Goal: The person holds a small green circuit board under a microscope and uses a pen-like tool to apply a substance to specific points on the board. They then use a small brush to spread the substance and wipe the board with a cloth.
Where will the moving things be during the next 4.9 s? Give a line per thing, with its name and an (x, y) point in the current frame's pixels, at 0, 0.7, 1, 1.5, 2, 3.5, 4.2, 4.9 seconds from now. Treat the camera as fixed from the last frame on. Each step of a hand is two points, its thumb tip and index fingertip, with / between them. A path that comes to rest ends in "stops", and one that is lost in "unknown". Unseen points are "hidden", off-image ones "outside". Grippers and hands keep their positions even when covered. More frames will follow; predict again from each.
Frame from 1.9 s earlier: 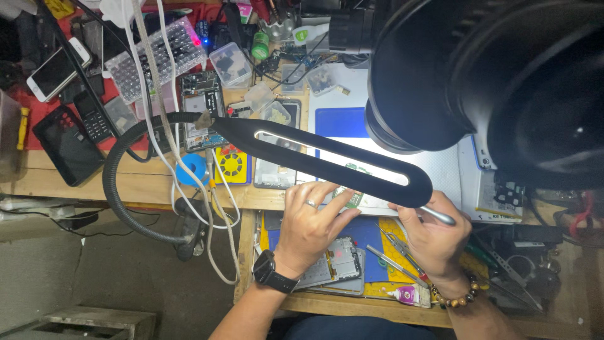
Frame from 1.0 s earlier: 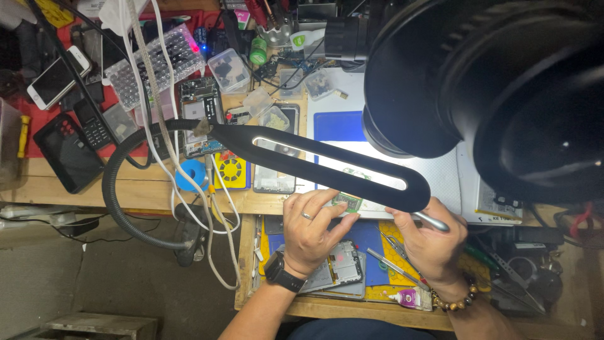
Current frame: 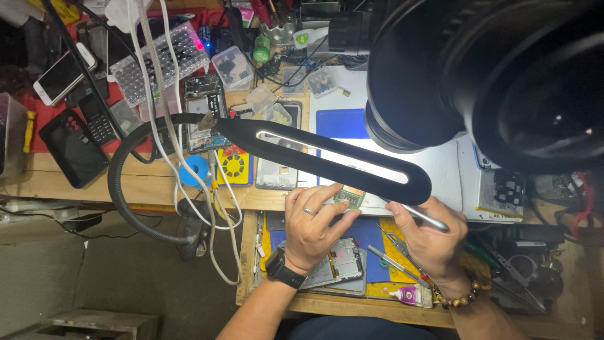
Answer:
left hand: (356, 212)/(345, 206) (355, 211)/(343, 205) (355, 212)/(344, 206) (355, 212)/(344, 206) (356, 212)/(344, 207) (355, 212)/(344, 206) (347, 209)/(349, 191) (346, 207)/(348, 192)

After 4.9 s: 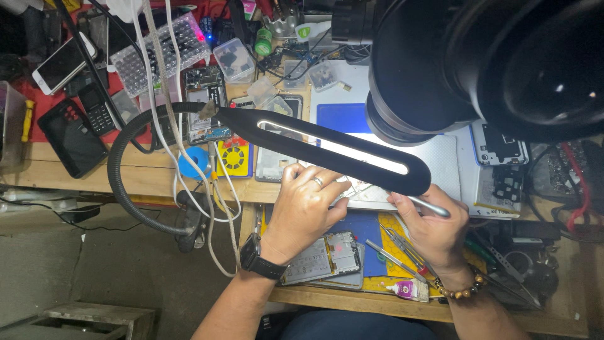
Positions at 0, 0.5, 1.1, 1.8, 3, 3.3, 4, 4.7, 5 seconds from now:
silver pen-like tool: (414, 199) (423, 199) (440, 225) (421, 260) (418, 199) stops
left hand: (345, 199)/(348, 184) (345, 200)/(346, 185) (372, 232)/(369, 208) (209, 308)/(205, 308) (349, 198)/(351, 176) (352, 194)/(355, 186) (352, 193)/(350, 188) stops
right hand: (396, 194)/(398, 190) (402, 195)/(401, 190) (427, 226)/(422, 217) (409, 263)/(406, 252) (406, 198)/(406, 191) stops

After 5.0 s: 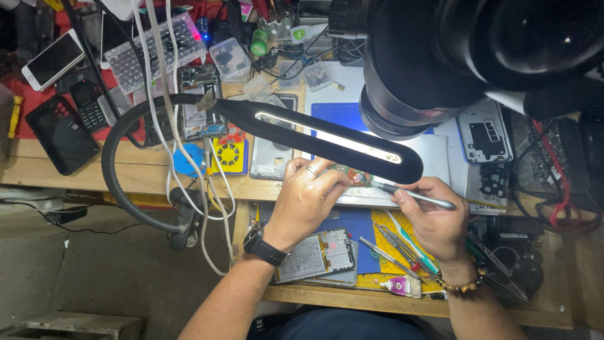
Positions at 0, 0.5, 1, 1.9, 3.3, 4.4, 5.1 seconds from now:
silver pen-like tool: (413, 195) (411, 196) (410, 194) (408, 196) (405, 203) stops
right hand: (399, 196)/(400, 187) (397, 195)/(400, 187) (397, 192)/(399, 187) (395, 194)/(398, 188) (390, 203)/(393, 192) stops

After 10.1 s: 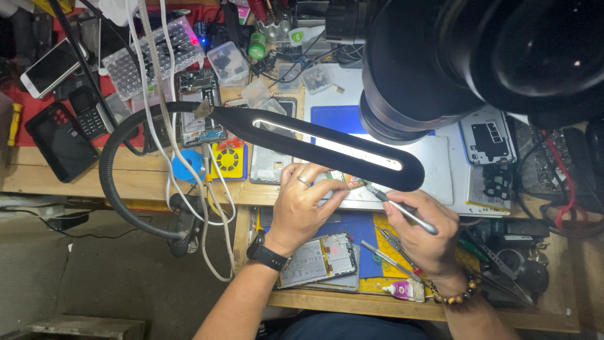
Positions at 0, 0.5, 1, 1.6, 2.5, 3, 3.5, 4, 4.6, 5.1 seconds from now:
silver pen-like tool: (399, 208) (400, 206) (404, 210) (403, 211) (420, 213) (422, 213) (439, 212) outside outside outside
left hand: (344, 193)/(341, 185) (346, 193)/(341, 187) (345, 194)/(340, 188) (344, 195)/(342, 190) (343, 191)/(366, 175) (350, 193)/(353, 181) (352, 195)/(358, 180) (361, 202)/(360, 185) (361, 262)/(363, 258) (272, 307)/(270, 304)
right hand: (386, 205)/(390, 195) (387, 204)/(392, 194) (391, 205)/(395, 197) (390, 207)/(393, 200) (406, 205)/(408, 199) (407, 204)/(409, 199) (425, 205)/(423, 200) outside outside outside

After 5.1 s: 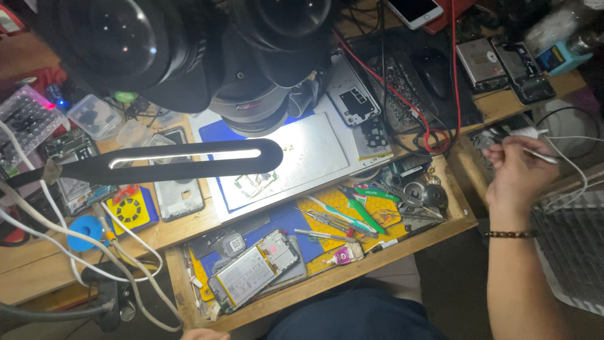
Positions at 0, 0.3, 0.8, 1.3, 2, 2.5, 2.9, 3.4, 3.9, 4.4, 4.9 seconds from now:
small green circuit board: (256, 182) (256, 182) (257, 181) (258, 181) (253, 204) (232, 234) (193, 270) (183, 288) (180, 282) (182, 281) (180, 273)
silver pen-like tool: (521, 149) (485, 160) (369, 226) (381, 228) (400, 231) (400, 231) hidden hidden hidden hidden hidden
teal and white toothbrush: (343, 215) (343, 215) (343, 215) (345, 215) (323, 213) (273, 234) (231, 277) (229, 263) (229, 287) (242, 241) (237, 253)
left hand: (235, 330)/(231, 329) (221, 333)/(221, 322) (242, 204)/(230, 182) (248, 196)/(235, 171) (239, 225)/(233, 201) (201, 266)/(199, 239) (156, 311)/(156, 282) (136, 329)/(138, 301) (128, 332)/(131, 302) (127, 326)/(130, 295) (127, 320)/(130, 288)
right hand: (507, 137)/(514, 136) (481, 158)/(482, 155) (364, 230)/(357, 219) (350, 221)/(341, 214) (311, 231)/(296, 216) (250, 268)/(220, 262) (198, 317)/(157, 321) (196, 311)/(154, 316) (192, 328)/(151, 338) (203, 289)/(168, 292) (196, 295)/(167, 298)

